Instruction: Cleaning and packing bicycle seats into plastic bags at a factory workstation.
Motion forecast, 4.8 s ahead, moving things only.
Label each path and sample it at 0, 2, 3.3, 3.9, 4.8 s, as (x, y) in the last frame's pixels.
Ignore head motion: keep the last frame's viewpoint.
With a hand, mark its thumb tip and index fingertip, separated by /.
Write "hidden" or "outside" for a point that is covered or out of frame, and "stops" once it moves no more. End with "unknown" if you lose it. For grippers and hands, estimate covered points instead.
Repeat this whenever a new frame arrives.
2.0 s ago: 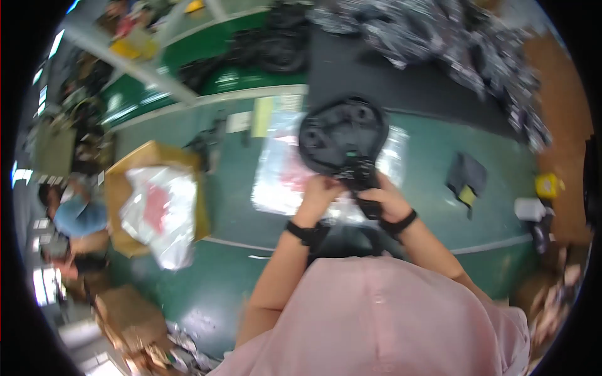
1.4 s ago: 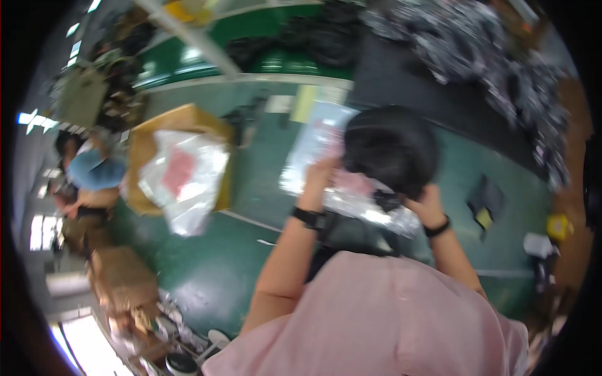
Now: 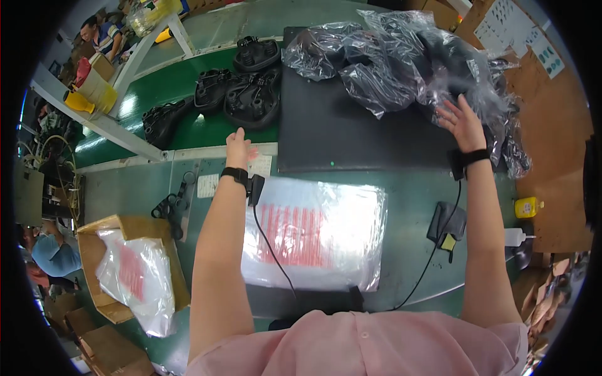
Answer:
black bicycle seat: (458, 86) (490, 139) stops
black bicycle seat: (251, 100) (403, 239) (350, 197) (313, 224) (361, 185)
clear plastic bag with red print: (458, 86) (491, 142) stops
clear plastic bag with red print: (312, 235) (312, 235) (308, 243) (317, 238) (372, 206)
left hand: (241, 127)/(235, 132) (365, 252)/(359, 236) (261, 249)/(260, 243) (275, 224)/(281, 222) (406, 304)/(417, 293)
right hand: (460, 97)/(451, 98) (400, 283)/(424, 262) (360, 243)/(363, 225) (351, 257)/(352, 238) (376, 227)/(388, 207)

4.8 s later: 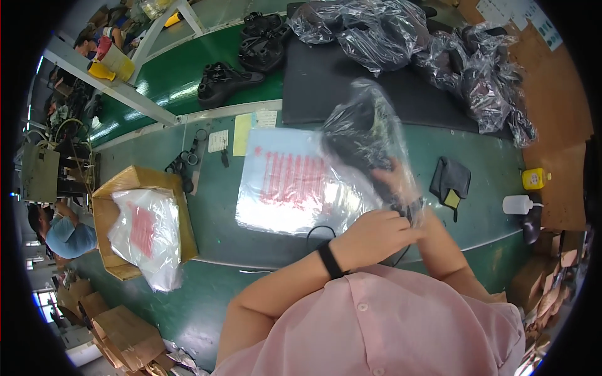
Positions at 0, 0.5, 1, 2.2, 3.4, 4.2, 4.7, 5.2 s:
black bicycle seat: (224, 84) (224, 84) (216, 77) (411, 187) (352, 160) (356, 159) (363, 158) (343, 172)
clear plastic bag with red print: (293, 181) (293, 181) (293, 181) (293, 181) (316, 189) (303, 197) (324, 199) (317, 161)
left hand: (405, 243)/(417, 231) (313, 213)/(306, 188) (311, 212)/(304, 189) (361, 198)/(354, 192) (323, 194)/(316, 195) (242, 186)/(245, 185) (296, 176)/(298, 176) (332, 208)/(337, 202)
right hand: (374, 171)/(387, 156) (313, 66)/(313, 62) (258, 102)/(262, 85) (401, 224)/(420, 210) (346, 192)/(344, 178) (351, 191)/(351, 178) (374, 203)/(382, 173) (354, 208)/(354, 189)

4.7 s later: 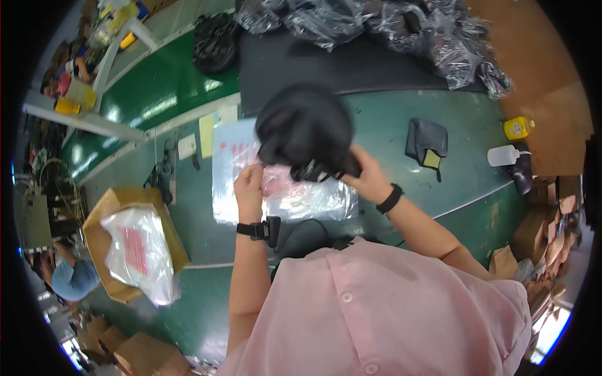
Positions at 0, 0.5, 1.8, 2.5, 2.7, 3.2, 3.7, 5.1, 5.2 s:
black bicycle seat: (305, 133) (288, 157) hidden hidden hidden hidden hidden hidden hidden
black bicycle seat: (215, 53) (215, 53) (214, 59) (277, 164) (293, 181) (397, 140) (410, 152) (320, 133) (307, 139)
clear plastic bag with red print: (296, 186) (278, 151) hidden hidden hidden hidden hidden hidden hidden
left hand: (260, 169)/(263, 168) (297, 191)/(301, 184) (214, 69)/(213, 79) (237, 183)/(234, 169) (244, 181)/(249, 169) (408, 242)/(427, 220) (317, 177)/(303, 170) (313, 174)/(312, 174) (315, 174)/(313, 175)
right hand: (342, 178)/(343, 147) (325, 187)/(321, 169) (328, 95)/(339, 74) (337, 138)/(320, 152) (349, 220)/(331, 180) (423, 181)/(397, 193) (416, 202)/(402, 189) (343, 175)/(330, 157) (329, 174)/(317, 159)

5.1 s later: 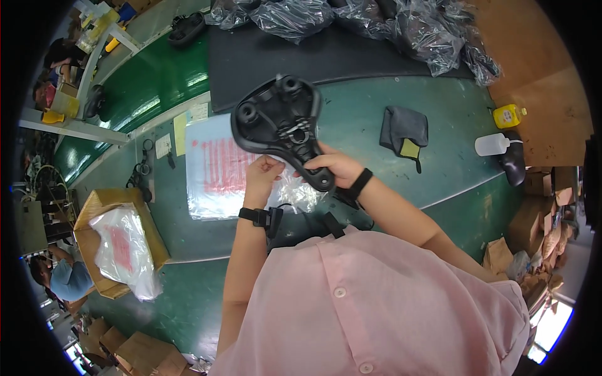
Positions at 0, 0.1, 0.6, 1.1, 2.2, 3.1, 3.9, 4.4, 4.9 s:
black bicycle seat: (279, 122) (268, 130) (297, 111) (263, 163) outside hidden hidden hidden hidden
black bicycle seat: (187, 29) (187, 29) (187, 29) (187, 29) (187, 29) (185, 41) (282, 139) (343, 165) (366, 148)
clear plastic bag with red print: (252, 171) (252, 166) (259, 169) (252, 164) outside hidden hidden hidden hidden
left hand: (282, 165)/(280, 164) (284, 165)/(283, 166) (224, 179)/(225, 176) (232, 163)/(234, 155) (127, 102)/(133, 103) (176, 67)/(179, 67) (169, 154)/(188, 129) (268, 149)/(265, 151) (310, 161)/(303, 157)
right hand: (308, 165)/(297, 147) (294, 165)/(285, 149) (315, 153)/(318, 127) (305, 178)/(293, 160) (343, 4)/(350, 12) (308, 76)/(321, 55) (335, 182)/(311, 159) (390, 188)/(359, 207) (379, 186)/(397, 158)

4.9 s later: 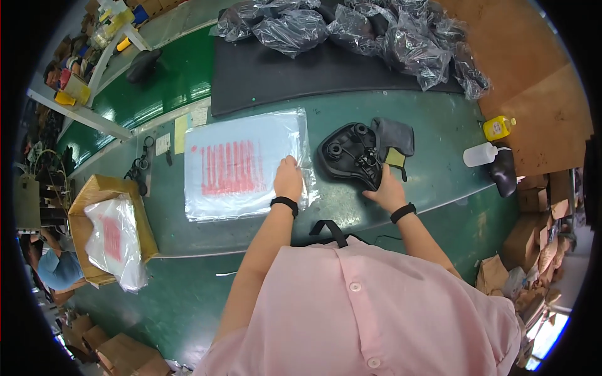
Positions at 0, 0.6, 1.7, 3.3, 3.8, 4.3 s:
black bicycle seat: (353, 156) (351, 156) (275, 120) (328, 62) (300, 28) (297, 30)
black bicycle seat: (143, 66) (143, 66) (143, 66) (143, 66) (143, 66) (204, 0)
clear plastic bag with red print: (247, 165) (251, 165) (255, 179) (332, 66) (301, 32) (298, 33)
left hand: (300, 168)/(294, 164) (280, 167)/(277, 171) (214, 177)/(219, 179) (144, 158)/(148, 153) (179, 63)/(177, 58) (215, 42)/(215, 28)
right hand: (366, 194)/(384, 167) (364, 185)/(359, 178) (293, 159)/(297, 135) (328, 70)/(327, 74) (301, 26)/(308, 37) (323, 29)/(315, 34)

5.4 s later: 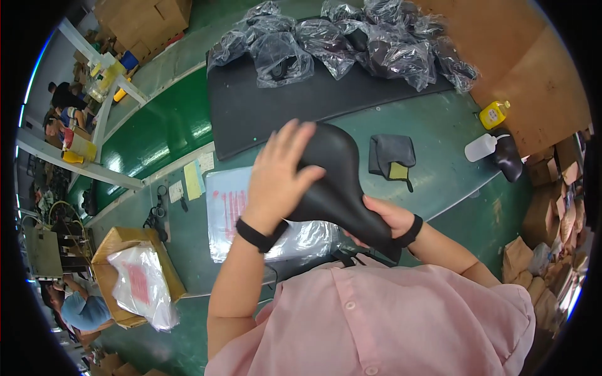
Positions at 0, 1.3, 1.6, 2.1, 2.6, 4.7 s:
black bicycle seat: (331, 183) (355, 182) (340, 155) (332, 156) (321, 166) (289, 172)
clear plastic bag with red print: (263, 216) (263, 216) (266, 213) (262, 214) (269, 216) (293, 181)
left hand: (318, 165)/(311, 137) (303, 210)/(297, 208) (325, 220)/(316, 207) (305, 216)/(298, 223) (285, 214)/(288, 216) (365, 229)/(371, 221)
right hand: (365, 201)/(340, 209) (374, 209)/(367, 205) (359, 179)/(348, 182) (348, 192)/(348, 176) (346, 201)/(338, 190) (312, 196)/(321, 179)

